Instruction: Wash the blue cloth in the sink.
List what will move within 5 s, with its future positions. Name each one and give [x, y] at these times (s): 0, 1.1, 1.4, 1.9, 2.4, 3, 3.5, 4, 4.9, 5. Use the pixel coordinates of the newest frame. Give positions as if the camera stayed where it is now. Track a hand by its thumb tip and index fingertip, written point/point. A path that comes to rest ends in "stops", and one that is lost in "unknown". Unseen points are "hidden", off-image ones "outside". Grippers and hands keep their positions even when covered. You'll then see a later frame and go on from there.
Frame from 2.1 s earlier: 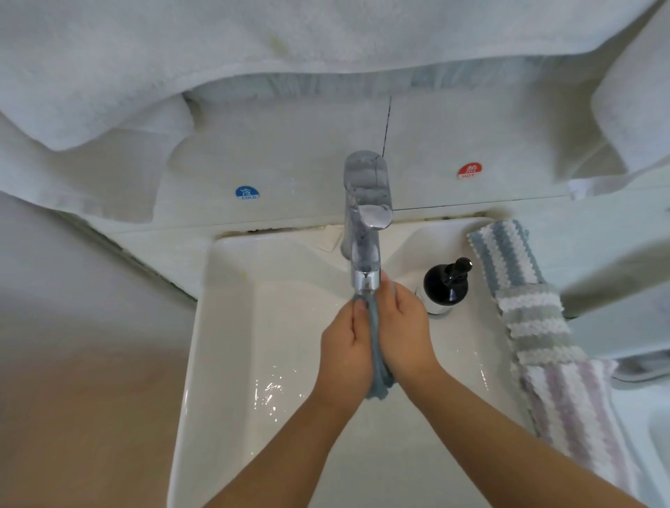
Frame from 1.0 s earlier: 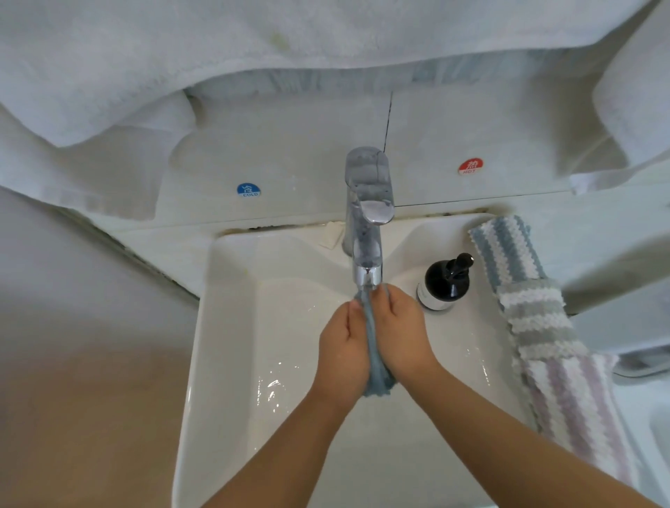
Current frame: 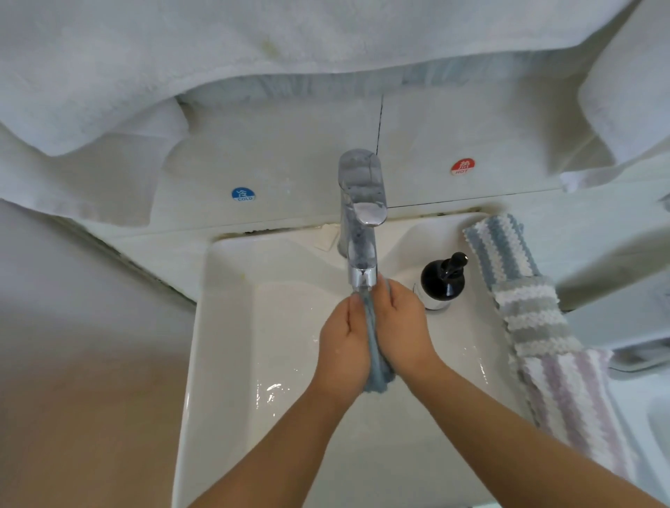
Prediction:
blue cloth: [375, 351] [366, 345] [353, 345] [359, 337] [366, 339] [372, 367] [363, 367] [368, 365] [382, 373] [365, 367]
left hand: [357, 297]/[372, 319] [348, 279]/[363, 303] [351, 291]/[371, 320] [309, 295]/[362, 321] [326, 293]/[348, 315] [348, 286]/[366, 318] [340, 280]/[361, 312] [343, 286]/[362, 318] [359, 294]/[374, 323] [344, 281]/[359, 312]
right hand: [374, 275]/[368, 308] [401, 311]/[379, 317] [374, 293]/[357, 318] [358, 280]/[338, 292] [391, 295]/[393, 321] [365, 285]/[364, 314] [360, 289]/[350, 315] [361, 292]/[357, 323] [369, 282]/[367, 312] [362, 294]/[358, 324]

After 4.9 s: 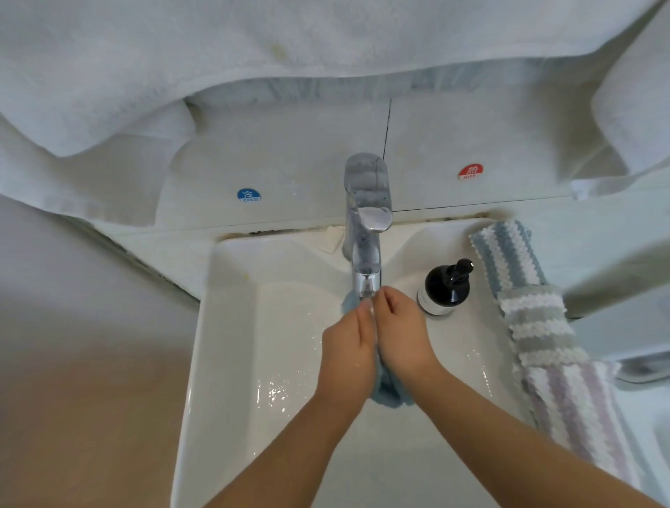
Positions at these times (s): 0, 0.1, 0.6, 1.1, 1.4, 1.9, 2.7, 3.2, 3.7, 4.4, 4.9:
blue cloth: [383, 379] [366, 373] [379, 371] [361, 369] [369, 375] [369, 377] [361, 342] [355, 363] [363, 343] [356, 376] [379, 372]
left hand: [362, 299]/[377, 328] [347, 285]/[361, 316] [359, 298]/[373, 325] [340, 287]/[364, 315] [347, 290]/[369, 318] [348, 294]/[370, 325] [323, 284]/[336, 317] [361, 314]/[371, 317] [325, 298]/[332, 329] [325, 288]/[356, 317] [359, 304]/[375, 326]
right hand: [372, 287]/[370, 316] [365, 298]/[361, 328] [368, 288]/[365, 313] [361, 303]/[356, 334] [362, 294]/[357, 321] [360, 299]/[356, 329] [391, 307]/[379, 332] [363, 303]/[346, 322] [389, 300]/[368, 317] [350, 303]/[341, 337] [369, 286]/[370, 313]

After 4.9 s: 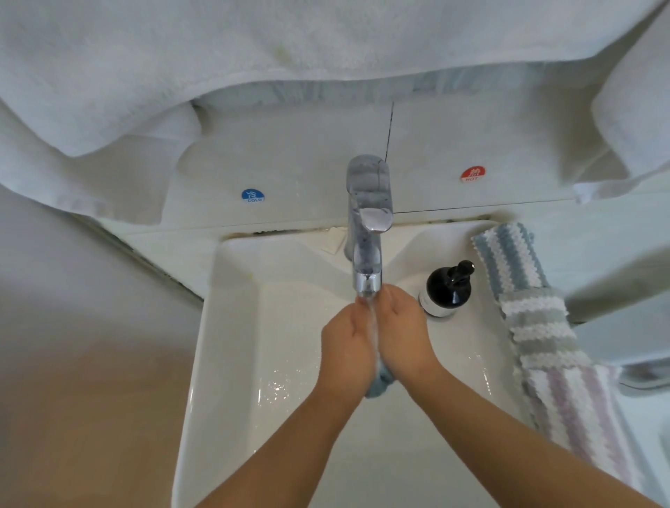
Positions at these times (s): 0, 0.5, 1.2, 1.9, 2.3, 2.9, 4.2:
blue cloth: [379, 372] [358, 372] [367, 373] [366, 367] [372, 365] [365, 367] [360, 355]
left hand: [360, 304]/[376, 326] [329, 279]/[356, 311] [344, 284]/[365, 316] [341, 283]/[361, 317] [358, 299]/[372, 323] [344, 284]/[357, 315] [356, 311]/[356, 316]
right hand: [370, 286]/[371, 313] [352, 304]/[342, 332] [355, 300]/[348, 331] [358, 295]/[353, 327] [363, 292]/[364, 321] [355, 298]/[350, 331] [359, 295]/[347, 311]

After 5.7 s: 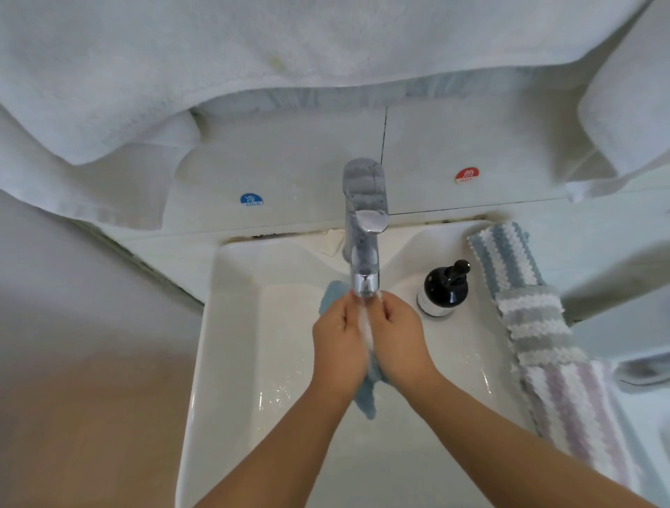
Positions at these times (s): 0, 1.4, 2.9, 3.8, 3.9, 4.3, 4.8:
blue cloth: [370, 367] [364, 357] [362, 377] [366, 337] [366, 342] [361, 339] [359, 339]
left hand: [353, 293]/[365, 318] [342, 277]/[354, 309] [334, 288]/[360, 316] [337, 304]/[338, 305] [340, 315]/[328, 284] [345, 368]/[355, 298] [345, 368]/[354, 297]
right hand: [365, 295]/[364, 323] [362, 295]/[357, 322] [353, 313]/[359, 341] [398, 305]/[378, 304] [394, 295]/[375, 298] [408, 300]/[390, 306] [380, 215]/[363, 242]

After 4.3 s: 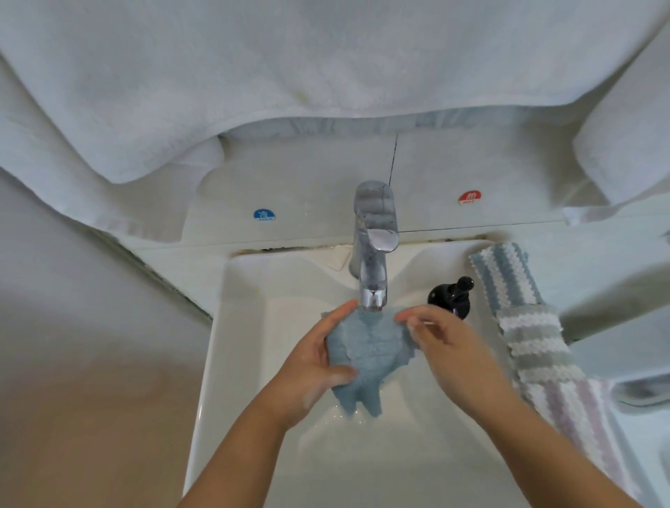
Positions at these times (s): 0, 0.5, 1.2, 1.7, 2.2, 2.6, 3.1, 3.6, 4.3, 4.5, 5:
blue cloth: [367, 352] [366, 352] [381, 355] [365, 362] [371, 381] [375, 383] [384, 388] [373, 381] [380, 396] [365, 384] [372, 375]
chrome faucet lever: [377, 218] [376, 214] [376, 204] stops
left hand: [352, 380]/[362, 313] [352, 380]/[361, 311] [374, 341]/[373, 309] [341, 318]/[357, 352] [342, 308]/[367, 335] [347, 307]/[362, 337] [363, 323]/[376, 337] [346, 299]/[357, 326] [357, 310]/[369, 335] [346, 307]/[359, 337] [357, 311]/[362, 342]
right hand: [413, 316]/[397, 321] [390, 235]/[374, 260] [420, 299]/[421, 324] [374, 306]/[361, 324] [367, 321]/[368, 347] [374, 325]/[370, 355] [379, 312]/[376, 333] [374, 320]/[373, 351] [374, 315]/[370, 341] [368, 324]/[367, 355] [374, 334]/[362, 363]

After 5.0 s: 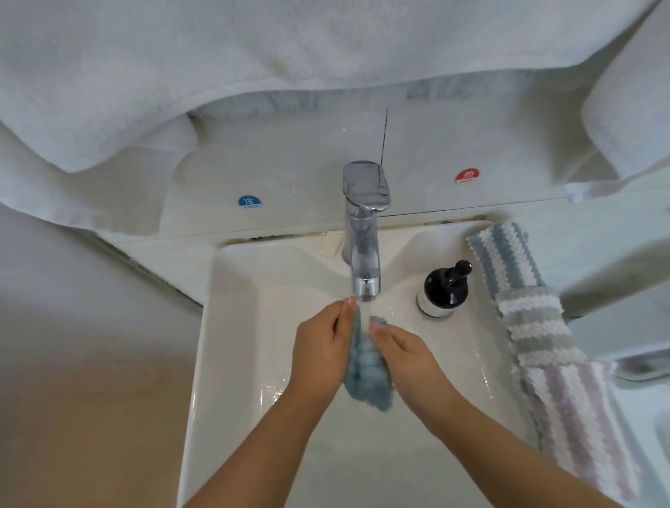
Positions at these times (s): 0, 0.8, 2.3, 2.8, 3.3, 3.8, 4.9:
blue cloth: [367, 366] [378, 354] [382, 377] [362, 367] [376, 375] [370, 372] [370, 346]
left hand: [351, 300]/[356, 332] [368, 318]/[341, 350] [363, 301]/[372, 325] [341, 285]/[351, 314] [355, 299]/[364, 326] [345, 292]/[360, 321] [344, 279]/[356, 306]
right hand: [369, 323]/[357, 353] [375, 290]/[359, 311] [378, 290]/[374, 316] [361, 301]/[361, 336] [369, 292]/[365, 317] [366, 305]/[366, 334] [394, 308]/[384, 328]

